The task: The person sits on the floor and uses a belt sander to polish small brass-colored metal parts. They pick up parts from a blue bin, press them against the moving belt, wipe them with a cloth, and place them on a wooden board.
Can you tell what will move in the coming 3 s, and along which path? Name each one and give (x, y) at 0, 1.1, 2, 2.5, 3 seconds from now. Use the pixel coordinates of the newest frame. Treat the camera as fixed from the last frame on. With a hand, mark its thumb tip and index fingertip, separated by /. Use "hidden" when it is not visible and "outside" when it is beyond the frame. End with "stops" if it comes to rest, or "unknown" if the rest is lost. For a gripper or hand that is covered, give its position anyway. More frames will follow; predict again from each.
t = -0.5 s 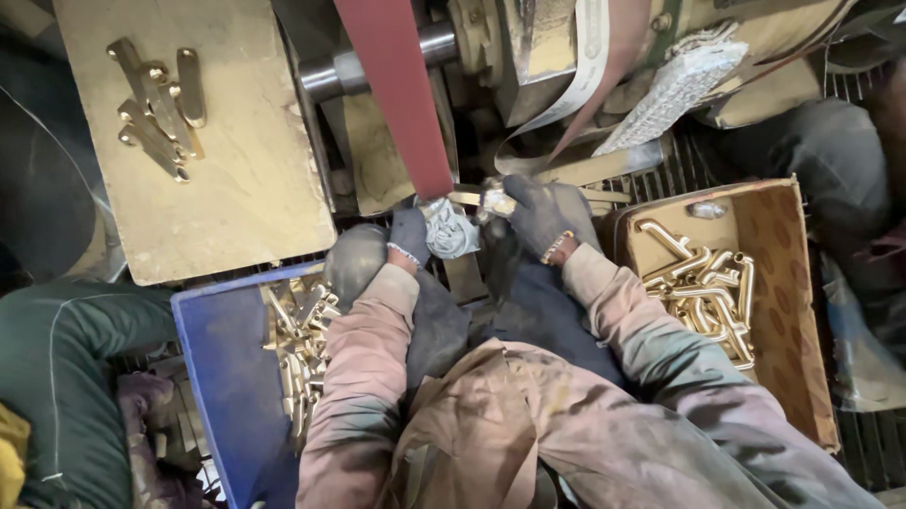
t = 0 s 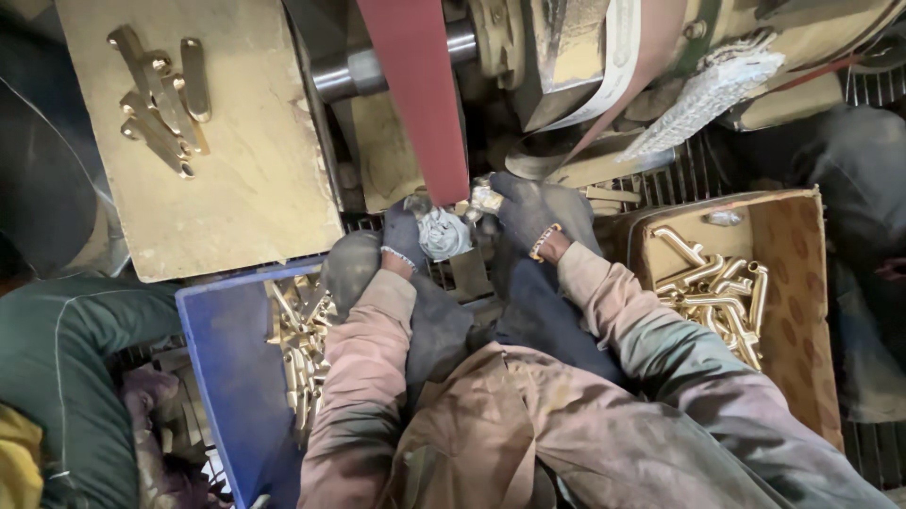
brass lever handle: (459, 206) (501, 295) (492, 298) (488, 305) (453, 245)
light blue-grey cloth: (443, 236) (458, 334) (444, 335) (450, 341) (434, 271)
left hand: (415, 205)/(427, 193) (460, 308)/(463, 279) (429, 308)/(434, 290) (457, 321)/(456, 287) (438, 241)/(438, 224)
right hand: (478, 195)/(474, 201) (538, 313)/(532, 272) (530, 315)/(520, 276) (508, 326)/(500, 288) (461, 281)/(469, 258)

